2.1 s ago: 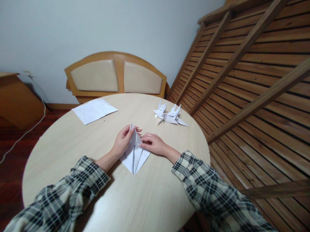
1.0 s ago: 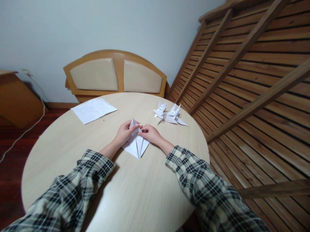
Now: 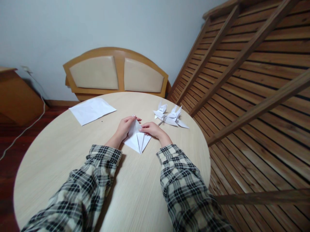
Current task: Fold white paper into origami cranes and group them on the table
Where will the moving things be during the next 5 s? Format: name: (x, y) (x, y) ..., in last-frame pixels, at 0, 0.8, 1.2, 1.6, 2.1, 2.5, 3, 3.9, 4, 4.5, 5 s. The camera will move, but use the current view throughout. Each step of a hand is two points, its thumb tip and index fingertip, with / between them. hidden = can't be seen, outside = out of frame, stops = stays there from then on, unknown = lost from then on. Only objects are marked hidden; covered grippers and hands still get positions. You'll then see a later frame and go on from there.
partly folded white paper crane: (138, 137) (137, 140) (138, 139) (140, 132) (138, 126) (138, 127) (138, 128) (141, 129) (141, 128) (141, 127) (139, 125)
left hand: (137, 117)/(139, 120) (137, 116)/(140, 120) (136, 117)/(138, 118) (137, 122)/(135, 126) (133, 120)/(131, 125) (134, 119)/(132, 124) (137, 123)/(137, 121) (137, 126)/(138, 125) (138, 128)/(140, 124) (138, 128)/(140, 122) (135, 123)/(137, 121)
right hand: (139, 131)/(140, 133) (138, 130)/(141, 133) (137, 129)/(141, 132) (142, 123)/(145, 127) (143, 120)/(144, 119) (141, 120)/(144, 126) (141, 122)/(145, 127) (141, 122)/(143, 126) stops

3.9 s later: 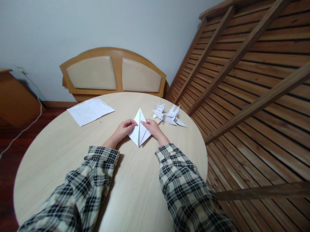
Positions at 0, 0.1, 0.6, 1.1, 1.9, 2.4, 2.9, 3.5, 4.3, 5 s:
partly folded white paper crane: (139, 129) (140, 128) (140, 127) (138, 125) (141, 117) (131, 116) (137, 121) (138, 126) (137, 125) (138, 127)
left hand: (136, 126)/(137, 125) (137, 128)/(139, 124) (137, 128)/(139, 122) (134, 123)/(136, 121) (143, 131)/(143, 118) (130, 118)/(130, 119) (136, 122)/(135, 121) (133, 121)/(133, 118) (132, 124)/(132, 118) (135, 129)/(139, 126)
right hand: (140, 122)/(142, 126) (140, 121)/(142, 125) (139, 123)/(140, 123) (140, 121)/(141, 124) (142, 118)/(144, 120) (145, 116)/(145, 119) (142, 118)/(143, 120) (141, 122)/(140, 121) (141, 123)/(142, 121) (143, 118)/(144, 123)

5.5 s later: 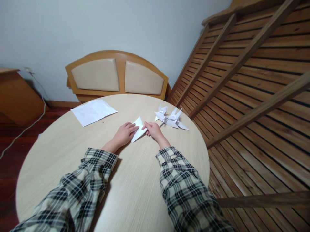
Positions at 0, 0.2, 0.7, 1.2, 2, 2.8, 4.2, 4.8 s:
left hand: (135, 132)/(139, 129) (131, 132)/(138, 130) (133, 133)/(138, 130) (137, 135)/(138, 130) (135, 140)/(139, 130) (135, 140)/(137, 126) (140, 140)/(139, 131) (140, 139)/(139, 130)
right hand: (143, 122)/(142, 129) (144, 128)/(139, 131) (142, 131)/(139, 132) (142, 131)/(140, 131) (144, 129)/(143, 130) (142, 129)/(144, 129) (146, 127)/(143, 127) (147, 127)/(143, 127)

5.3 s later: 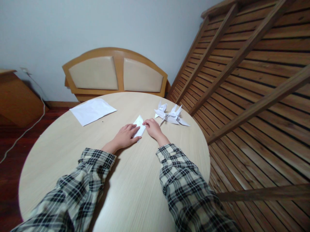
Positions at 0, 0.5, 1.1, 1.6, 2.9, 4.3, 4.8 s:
left hand: (140, 137)/(139, 128) (140, 137)/(140, 129) (140, 137)/(139, 128) (140, 137)/(140, 128) (130, 134)/(138, 130) (138, 133)/(142, 132) (140, 136)/(142, 137)
right hand: (147, 125)/(143, 125) (140, 129)/(142, 125) (141, 130)/(141, 125) (147, 126)/(142, 125) (146, 126)/(142, 126) stops

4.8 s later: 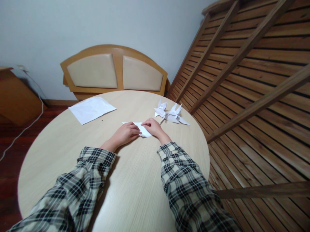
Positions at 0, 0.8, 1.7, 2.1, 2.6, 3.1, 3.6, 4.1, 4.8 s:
partly folded white paper crane: (139, 130) (138, 127) stops
left hand: (140, 135)/(142, 135) (136, 126)/(133, 130) (133, 125)/(131, 126) (132, 124)/(130, 125) (128, 124)/(127, 126) (128, 124)/(128, 123) (128, 124)/(128, 124) (132, 125)/(129, 124) (134, 128)/(131, 122)
right hand: (144, 126)/(141, 126) (141, 128)/(140, 127) (136, 130)/(139, 129) (138, 134)/(139, 131) (137, 135)/(139, 131) (137, 137)/(138, 131) (137, 137)/(138, 131) (137, 136)/(138, 131) (139, 128)/(138, 127)

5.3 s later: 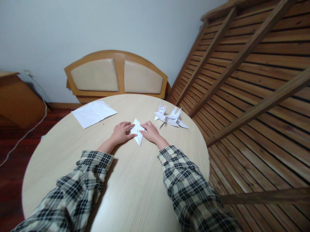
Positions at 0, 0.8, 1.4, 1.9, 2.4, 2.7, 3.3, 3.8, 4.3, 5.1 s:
left hand: (136, 134)/(135, 126) (134, 132)/(134, 128) (132, 132)/(135, 132) (131, 133)/(134, 133) (133, 132)/(134, 134) (134, 134)/(134, 134) (134, 134)/(134, 133) (133, 131)/(134, 131) stops
right hand: (140, 131)/(139, 126) (141, 132)/(140, 128) (142, 132)/(140, 132) (143, 133)/(140, 133) (140, 132)/(140, 134) (138, 135)/(140, 133) (141, 132)/(140, 131) (141, 132)/(140, 132) (141, 132)/(140, 132) (143, 131)/(141, 129)

